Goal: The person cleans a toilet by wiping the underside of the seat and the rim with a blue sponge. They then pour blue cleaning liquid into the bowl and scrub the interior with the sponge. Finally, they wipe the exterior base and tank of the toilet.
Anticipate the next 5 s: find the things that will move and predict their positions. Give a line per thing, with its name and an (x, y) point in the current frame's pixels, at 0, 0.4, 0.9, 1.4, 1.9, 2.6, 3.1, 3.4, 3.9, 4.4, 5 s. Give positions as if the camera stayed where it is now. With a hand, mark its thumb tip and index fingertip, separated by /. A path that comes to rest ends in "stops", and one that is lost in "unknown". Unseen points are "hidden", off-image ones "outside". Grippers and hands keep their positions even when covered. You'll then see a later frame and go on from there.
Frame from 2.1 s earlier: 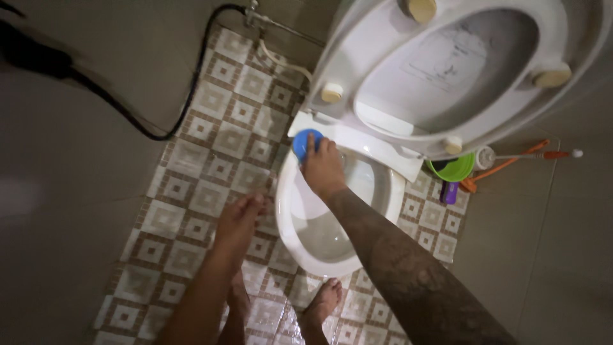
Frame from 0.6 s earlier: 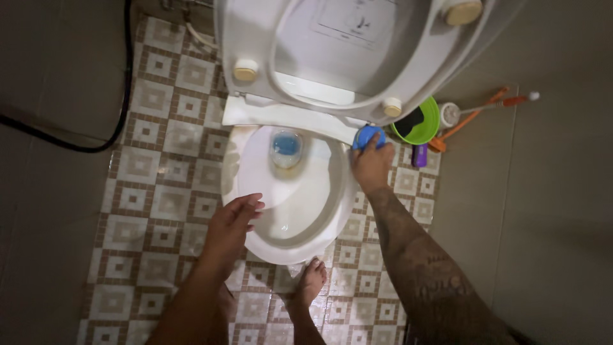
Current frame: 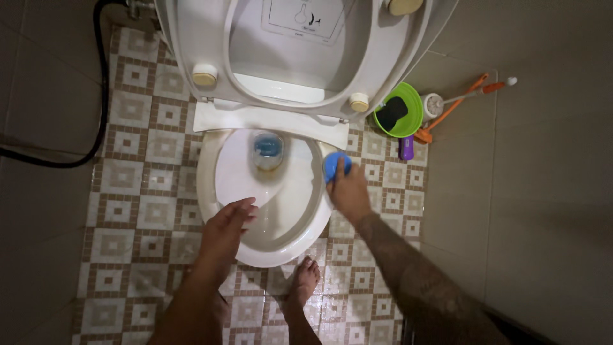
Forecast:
blue and yellow sponge: (336, 167) (326, 168) (314, 228) (296, 240) (202, 177) (279, 248) (331, 161) (319, 218) (212, 219) (219, 145) (215, 152)
left hand: (246, 207)/(254, 203) (252, 215)/(261, 210) (239, 220)/(250, 216) (187, 230)/(200, 225) (153, 257)/(169, 249) (158, 255)/(176, 249) (190, 241)/(204, 237) (209, 240)/(221, 235) (167, 243)/(182, 237) (138, 262)/(154, 252) (124, 263)/(143, 253)
right hand: (331, 182)/(343, 156) (319, 184)/(332, 159) (308, 244)/(320, 217) (289, 256)/(302, 229) (207, 196)/(208, 166) (278, 266)/(275, 241) (325, 178)/(336, 155) (312, 232)/(324, 206) (219, 242)/(217, 208) (214, 163)/(226, 134) (217, 169)/(223, 138)

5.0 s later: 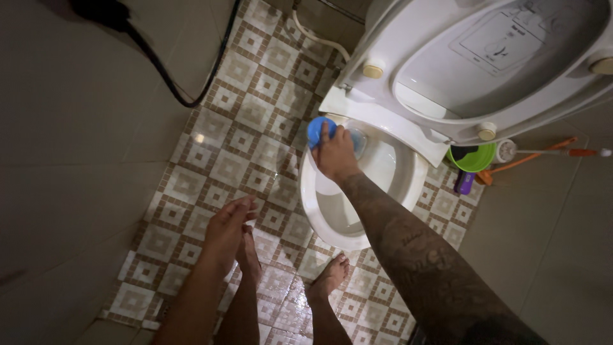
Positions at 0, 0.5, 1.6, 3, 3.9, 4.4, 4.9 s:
blue and yellow sponge: (321, 132) (308, 194) (403, 206) (522, 252) (550, 216) (479, 252) (455, 256)
white toilet seat with lid: (488, 58) (488, 58) (488, 58) (523, 43) (422, 171) (370, 175) (360, 173)
left hand: (244, 203)/(254, 200) (253, 203)/(261, 199) (370, 212)/(369, 208) outside (485, 298)/(459, 279) (388, 287)/(368, 264) (374, 290)/(355, 257)
right hand: (318, 148)/(332, 122) (306, 209)/(316, 182) (398, 213)/(407, 202) (543, 251)/(527, 234) (564, 213)/(539, 212) (488, 241)/(470, 238) (465, 251)/(450, 248)

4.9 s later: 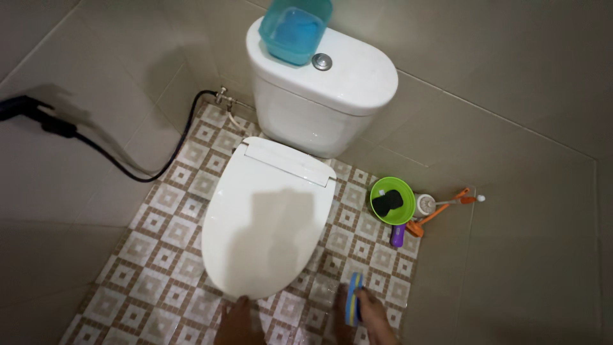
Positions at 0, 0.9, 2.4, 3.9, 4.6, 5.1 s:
blue and yellow sponge: (354, 298) (384, 178) (406, 124) (338, 178) (322, 168) (323, 165)
left hand: (259, 326)/(248, 296) (347, 217)/(342, 201) (322, 227)/(320, 216) (335, 192)/(337, 188) (334, 193)/(334, 189) (332, 205)/(332, 199)
right hand: (359, 291)/(354, 291) (385, 181)/(390, 169) (413, 119)/(410, 107) (344, 182)/(339, 167) (323, 174)/(327, 162) (321, 178)/(316, 173)

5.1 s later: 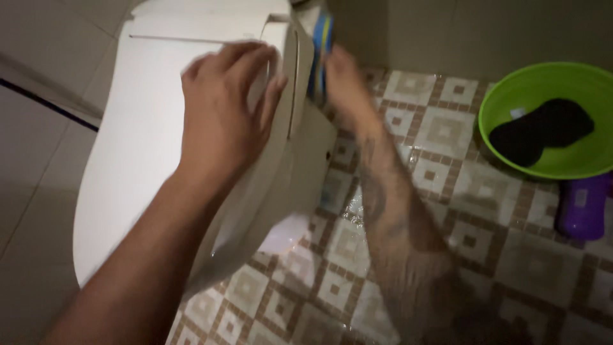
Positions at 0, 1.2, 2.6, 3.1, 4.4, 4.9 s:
blue and yellow sponge: (322, 53) (234, 269) (303, 123) (294, 103) hidden (332, 145)
left hand: (275, 96)/(267, 75) (179, 290)/(174, 274) (278, 169)/(275, 154) (306, 120)/(307, 106) (318, 156)/(319, 147) (318, 154)/(322, 148)
right hand: (322, 81)/(315, 77) (228, 278)/(259, 240) (301, 139)/(303, 129) (291, 127)/(288, 120) (304, 189)/(308, 180) (321, 152)/(323, 141)

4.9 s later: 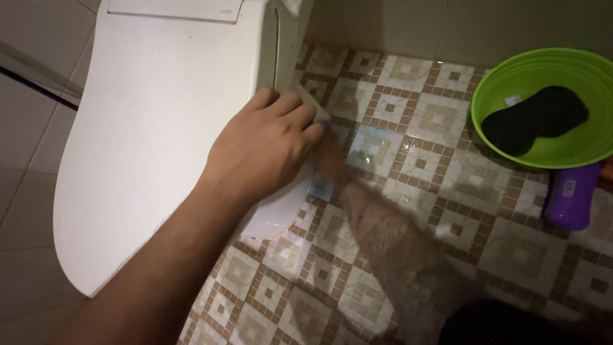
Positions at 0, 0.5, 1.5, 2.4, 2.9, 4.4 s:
blue and yellow sponge: (324, 131) (301, 178) (305, 167) (310, 161) hidden (275, 205)
left hand: (298, 141)/(301, 134) (300, 138)/(302, 133) (295, 146)/(306, 133) (303, 148)/(311, 144) (313, 145)/(326, 130) (173, 241)/(172, 230)
right hand: (312, 139)/(314, 127) (288, 184)/(302, 169) (297, 168)/(308, 153) (301, 168)/(307, 155) (267, 156)/(270, 148) (274, 206)/(287, 196)

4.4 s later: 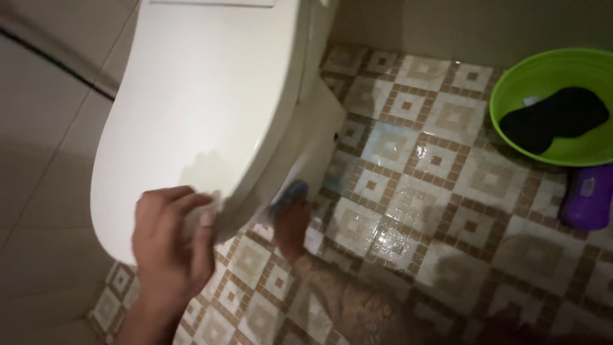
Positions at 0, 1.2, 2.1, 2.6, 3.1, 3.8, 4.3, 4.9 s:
blue and yellow sponge: (288, 196) (316, 181) (225, 245) (232, 226) (232, 226) (239, 222) (218, 223) (181, 240)
left hand: (204, 209)/(204, 199) (222, 237)/(234, 231) (226, 258)/(231, 253) (231, 233)/(239, 228) (235, 229)/(234, 230) (241, 226)/(238, 228) (226, 227)/(213, 226) (181, 247)/(178, 234)
right hand: (288, 197)/(301, 189) (305, 178)/(320, 169) (230, 252)/(221, 234) (237, 274)/(208, 267) (53, 234)/(47, 226) (25, 265)/(44, 235) (45, 257)/(75, 223) (57, 251)/(74, 227)

